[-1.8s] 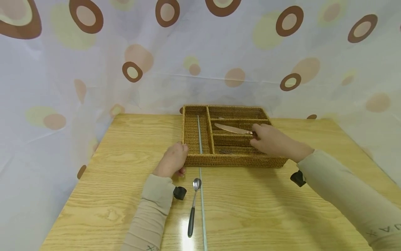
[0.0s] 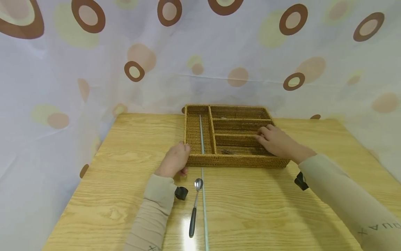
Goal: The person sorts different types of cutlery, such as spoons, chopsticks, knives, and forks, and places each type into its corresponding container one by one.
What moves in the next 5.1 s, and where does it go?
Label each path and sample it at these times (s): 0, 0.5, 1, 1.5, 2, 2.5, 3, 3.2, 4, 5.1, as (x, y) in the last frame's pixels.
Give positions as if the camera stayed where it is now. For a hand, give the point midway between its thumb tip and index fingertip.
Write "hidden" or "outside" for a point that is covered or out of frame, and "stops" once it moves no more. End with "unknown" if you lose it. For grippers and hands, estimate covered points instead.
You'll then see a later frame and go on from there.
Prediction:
pale blue chopstick: (205, 209) (205, 209) (205, 209) (204, 210) (209, 210) (220, 209) (227, 182) (223, 160) (202, 124) (189, 125)
right hand: (257, 136) (259, 159) (227, 209) (212, 215) (221, 218) (234, 216) (238, 190) (234, 171) (209, 131) (198, 138)

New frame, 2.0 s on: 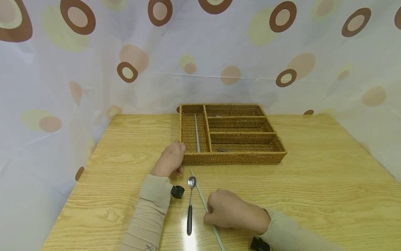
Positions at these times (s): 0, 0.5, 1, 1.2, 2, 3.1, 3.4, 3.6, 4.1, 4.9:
pale blue chopstick: (206, 208) (217, 206) (222, 179) (217, 158) (196, 123) (182, 124) (183, 131) stops
right hand: (219, 215) (231, 213) (235, 187) (230, 169) (204, 129) (193, 137) (194, 138) (193, 139) (205, 164) (194, 222)

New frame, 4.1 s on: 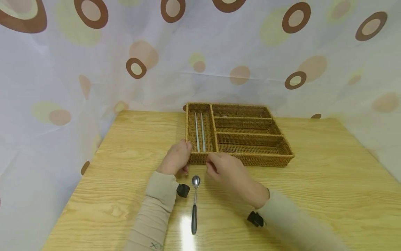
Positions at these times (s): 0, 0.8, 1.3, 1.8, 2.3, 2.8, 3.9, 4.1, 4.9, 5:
black-handled spoon: (195, 204) (198, 203) (203, 203) (213, 199) (227, 181) (253, 150) (247, 109) (240, 111) (233, 108) (232, 107)
right hand: (212, 165) (200, 222) (202, 220) (221, 213) (237, 190) (256, 157) (248, 115) (241, 115) (237, 112) (237, 113)

